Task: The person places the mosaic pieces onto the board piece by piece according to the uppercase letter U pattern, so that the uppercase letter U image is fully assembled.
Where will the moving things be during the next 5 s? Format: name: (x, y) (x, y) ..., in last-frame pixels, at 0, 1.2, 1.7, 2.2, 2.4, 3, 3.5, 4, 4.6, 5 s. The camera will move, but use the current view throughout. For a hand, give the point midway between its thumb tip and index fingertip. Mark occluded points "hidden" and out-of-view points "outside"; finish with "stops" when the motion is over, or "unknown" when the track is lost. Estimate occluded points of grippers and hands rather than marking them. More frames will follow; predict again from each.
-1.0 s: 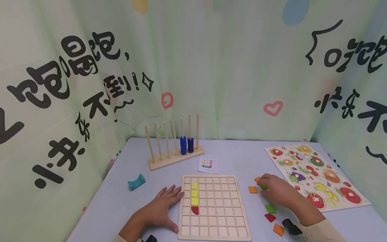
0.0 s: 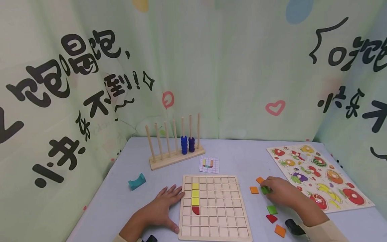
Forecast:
green square tile: (265, 190) (260, 190) (251, 189) (244, 190) (244, 190) (235, 193) (228, 196) (224, 199) (215, 204) (210, 206)
right hand: (266, 191) (261, 190) (251, 189) (245, 190) (245, 189) (236, 193) (229, 196) (224, 199) (215, 204) (211, 206)

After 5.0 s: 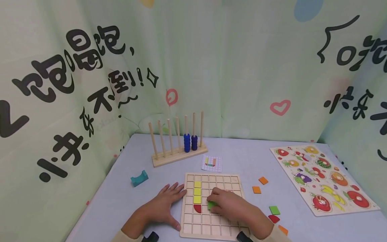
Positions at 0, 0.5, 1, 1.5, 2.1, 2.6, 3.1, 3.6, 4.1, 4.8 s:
right hand: (213, 205) (210, 207) (208, 207) (208, 208) (208, 208) (209, 208) (221, 205) (242, 203) (260, 204) (275, 207)

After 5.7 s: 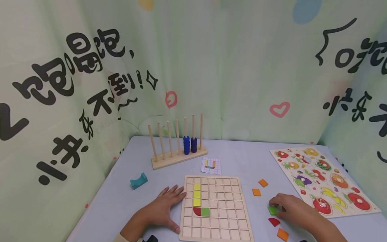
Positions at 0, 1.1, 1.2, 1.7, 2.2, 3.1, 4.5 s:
green square tile: (273, 210) (256, 201) (254, 201) (245, 201) (238, 202) (224, 207) (219, 212)
right hand: (274, 210) (258, 201) (256, 200) (247, 199) (240, 202) (226, 207) (222, 210)

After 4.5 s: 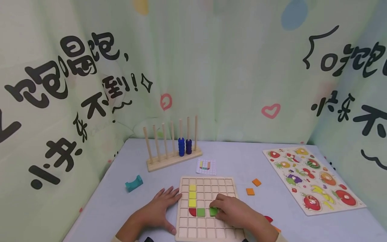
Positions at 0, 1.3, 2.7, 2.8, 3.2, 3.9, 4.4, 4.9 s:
red quarter-circle tile: (269, 219) (269, 219) (269, 219) (269, 219) (269, 219) (269, 219) (267, 218) (264, 211)
right hand: (217, 210) (214, 211) (217, 209) (218, 209) (230, 206) (259, 209) (268, 217) (264, 214)

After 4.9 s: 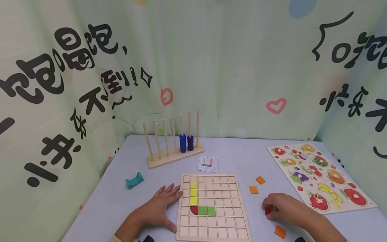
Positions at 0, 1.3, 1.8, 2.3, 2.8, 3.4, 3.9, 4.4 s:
red quarter-circle tile: (268, 211) (265, 211) (262, 209) (255, 206) (243, 206) (232, 207) (225, 209) (222, 210)
right hand: (268, 213) (267, 214) (262, 211) (256, 208) (245, 207) (233, 208) (227, 209) (224, 210)

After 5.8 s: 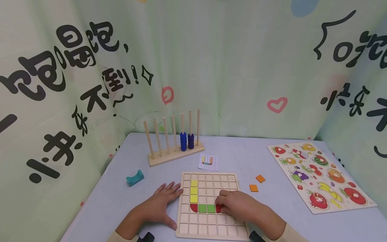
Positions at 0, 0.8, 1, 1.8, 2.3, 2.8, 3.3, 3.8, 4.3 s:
orange square tile: (279, 230) (279, 230) (279, 230) (279, 230) (278, 230) (270, 220) (270, 220) (268, 219) (264, 213)
right hand: (222, 208) (234, 206) (241, 206) (270, 215) (277, 221) (270, 214) (272, 217) (269, 218) (264, 213)

